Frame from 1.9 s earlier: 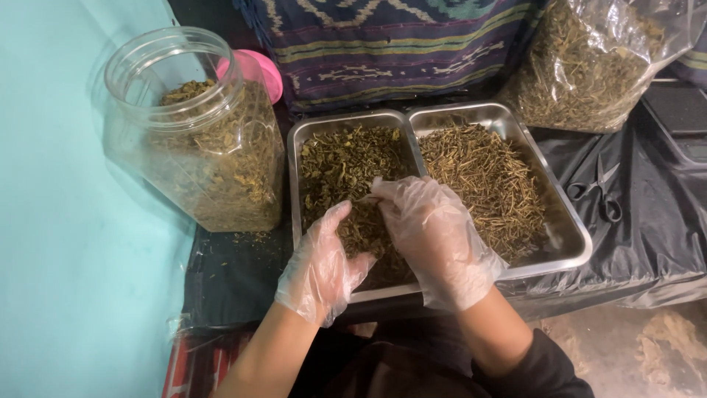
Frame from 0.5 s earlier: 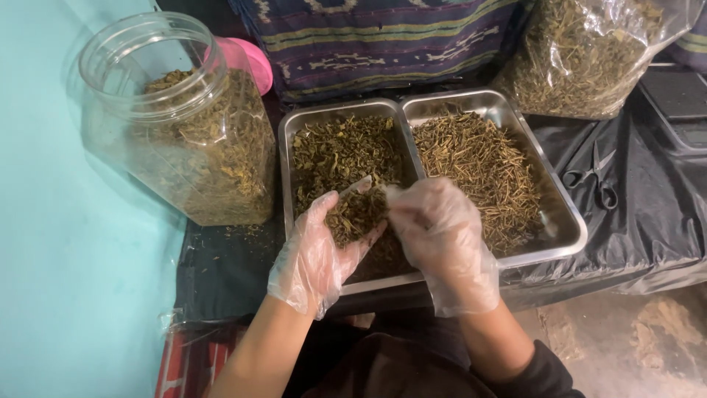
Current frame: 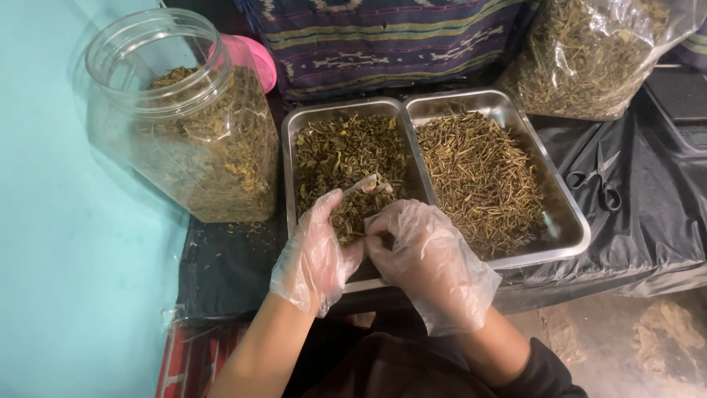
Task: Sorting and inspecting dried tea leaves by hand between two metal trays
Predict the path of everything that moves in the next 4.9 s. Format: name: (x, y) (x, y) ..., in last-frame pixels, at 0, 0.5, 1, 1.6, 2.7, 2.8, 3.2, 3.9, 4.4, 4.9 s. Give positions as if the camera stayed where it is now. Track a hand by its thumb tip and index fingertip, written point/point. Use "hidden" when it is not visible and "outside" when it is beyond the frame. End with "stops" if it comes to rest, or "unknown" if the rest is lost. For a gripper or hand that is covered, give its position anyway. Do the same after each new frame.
handful of dried tea leaves: (356, 214) (360, 213) (360, 214) (359, 212) (352, 220) (356, 217) (357, 217) (356, 220) (359, 218) (329, 216)
left hand: (342, 186)/(361, 199) (338, 180)/(369, 202) (341, 172)/(365, 194) (334, 178)/(369, 203) (341, 185)/(358, 192) (337, 181)/(359, 192) (332, 178)/(359, 194) (335, 179)/(366, 189) (331, 185)/(362, 187) (322, 178)/(367, 171)
right hand: (371, 238)/(371, 239) (462, 183)/(460, 164) (390, 208)/(388, 197) (471, 179)/(468, 169) (366, 201)/(359, 201) (372, 190)/(362, 187) (380, 200)/(375, 191) (369, 195)/(356, 185) (383, 190)/(370, 183) (332, 217)/(324, 188)

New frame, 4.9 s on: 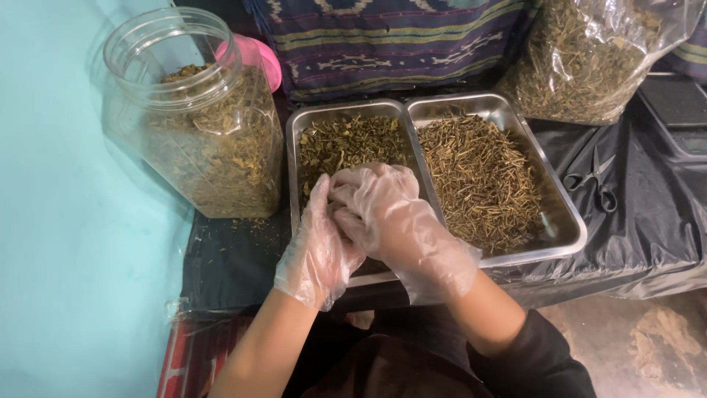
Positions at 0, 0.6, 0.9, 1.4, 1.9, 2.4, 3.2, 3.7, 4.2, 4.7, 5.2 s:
handful of dried tea leaves: (335, 212) (359, 211) (348, 213) (357, 212) (357, 214) (358, 216) (362, 220) (364, 223) (363, 222) (356, 219) (355, 214)
left hand: (329, 174)/(372, 169) (327, 176)/(367, 177) (334, 182)/(361, 179) (337, 171)/(366, 182) (343, 166)/(373, 177) (346, 169)/(363, 189) (366, 189)/(365, 196) (368, 189)/(364, 199) (360, 196)/(368, 203) (344, 190)/(366, 185) (327, 179)/(371, 178)
right hand: (336, 214)/(329, 186) (388, 176)/(371, 169) (458, 163)/(455, 155) (394, 217)/(386, 196) (397, 204)/(390, 205) (378, 199)/(378, 187) (386, 196)/(398, 182) (386, 206)/(384, 196) (370, 193)/(380, 185) (394, 186)/(386, 182) (436, 188)/(448, 165)

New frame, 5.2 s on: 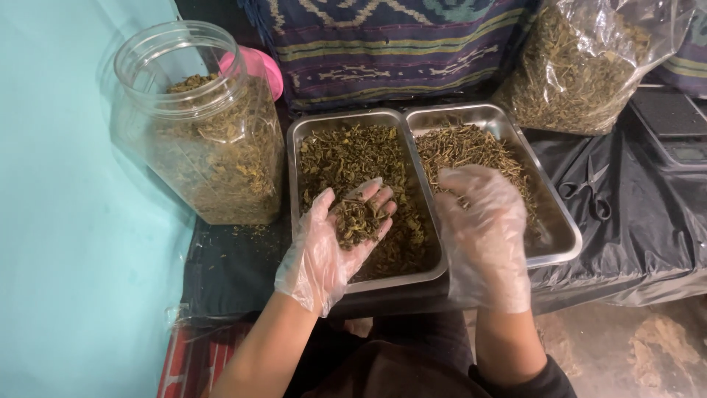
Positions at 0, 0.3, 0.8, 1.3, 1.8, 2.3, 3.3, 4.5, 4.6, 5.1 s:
handful of dried tea leaves: (357, 220) (357, 224) (359, 224) (362, 224) (360, 229) (358, 228) (366, 229) (366, 230) (366, 229) (357, 235)
left hand: (329, 186)/(372, 185) (335, 180)/(350, 195) (336, 179)/(350, 198) (338, 187)/(382, 187) (332, 191)/(364, 199) (336, 182)/(360, 201) (335, 187)/(385, 194) (337, 189)/(386, 195) (340, 189)/(386, 196) (340, 180)/(369, 197)
right hand: (436, 195)/(447, 172) (384, 206)/(377, 205) (376, 198)/(361, 206) (440, 185)/(428, 176) (373, 209)/(375, 207) (381, 213)/(378, 211) (465, 186)/(461, 167) (448, 173)/(447, 148) (440, 176)/(435, 154) (377, 213)/(377, 211)

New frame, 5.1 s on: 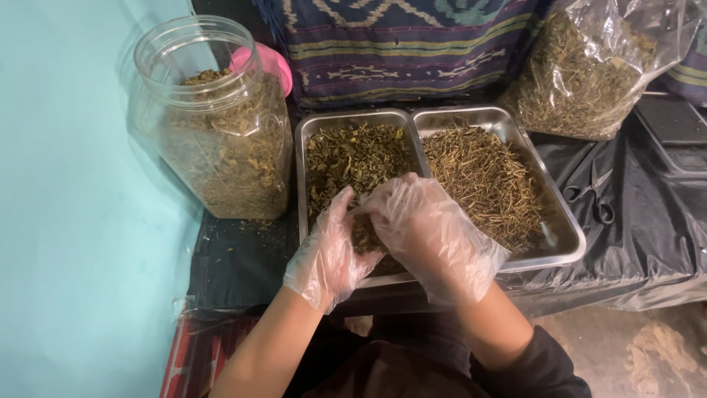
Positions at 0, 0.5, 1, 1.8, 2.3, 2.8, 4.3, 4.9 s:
left hand: (349, 177)/(376, 194) (344, 182)/(387, 190) (338, 192)/(379, 196) (340, 187)/(368, 198) (340, 185)/(375, 194) (340, 192)/(372, 198) (343, 182)/(365, 197) (343, 178)/(373, 192)
right hand: (384, 210)/(384, 208) (447, 169)/(433, 163) (397, 213)/(386, 205) (373, 214)/(371, 216) (393, 198)/(386, 202) (389, 198)/(383, 205) (385, 214)/(381, 197) (381, 227)/(377, 217)

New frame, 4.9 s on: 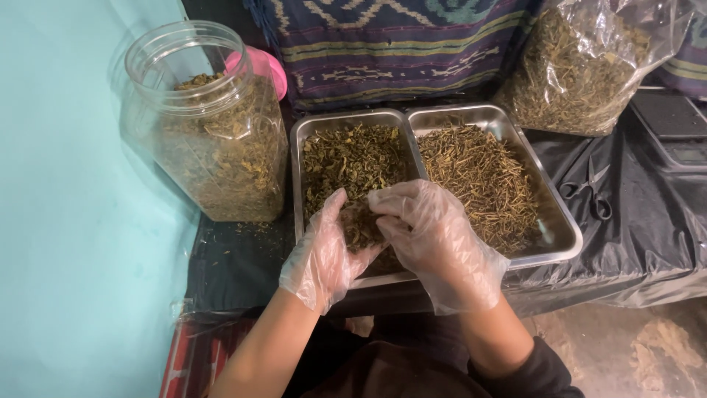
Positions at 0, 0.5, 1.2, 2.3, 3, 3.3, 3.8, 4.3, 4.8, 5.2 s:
left hand: (339, 179)/(369, 193) (350, 177)/(370, 203) (346, 181)/(371, 198) (355, 177)/(366, 195) (342, 195)/(377, 187) (332, 188)/(373, 192) (351, 181)/(364, 199) (351, 183)/(360, 204) (360, 189)/(358, 205) (353, 196)/(385, 188)
right hand: (376, 227)/(373, 217) (376, 225)/(369, 223) (376, 224)/(374, 222) (395, 209)/(381, 207) (347, 235)/(344, 221) (372, 188)/(366, 184) (374, 199)/(378, 185) (382, 214)/(376, 200) (387, 215)/(391, 199) (417, 192)/(408, 192)

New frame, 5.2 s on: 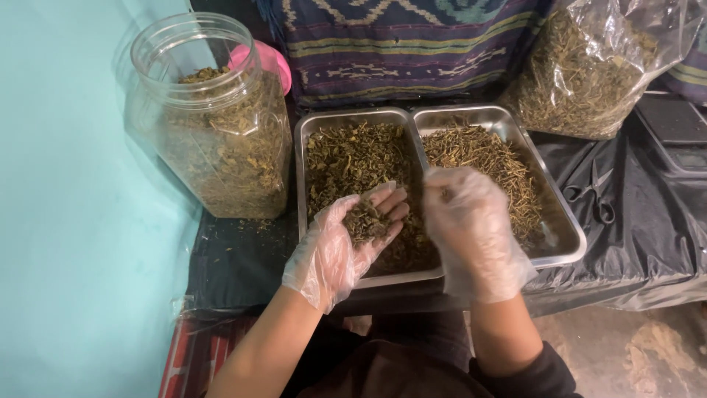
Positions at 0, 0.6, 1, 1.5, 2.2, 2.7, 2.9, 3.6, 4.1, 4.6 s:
left hand: (358, 195)/(389, 188) (358, 193)/(378, 198) (360, 176)/(376, 189) (357, 181)/(373, 195) (350, 187)/(375, 198) (355, 189)/(378, 191) (356, 187)/(379, 196) (353, 175)/(373, 189) (351, 187)/(373, 200) (356, 187)/(382, 190)
right hand: (423, 192)/(413, 192) (402, 223)/(398, 205) (402, 212)/(402, 201) (382, 212)/(384, 202) (379, 204)/(382, 200) (370, 218)/(373, 208) (371, 231)/(374, 222) (379, 209)/(384, 231) (470, 185)/(471, 158) (401, 237)/(385, 236)

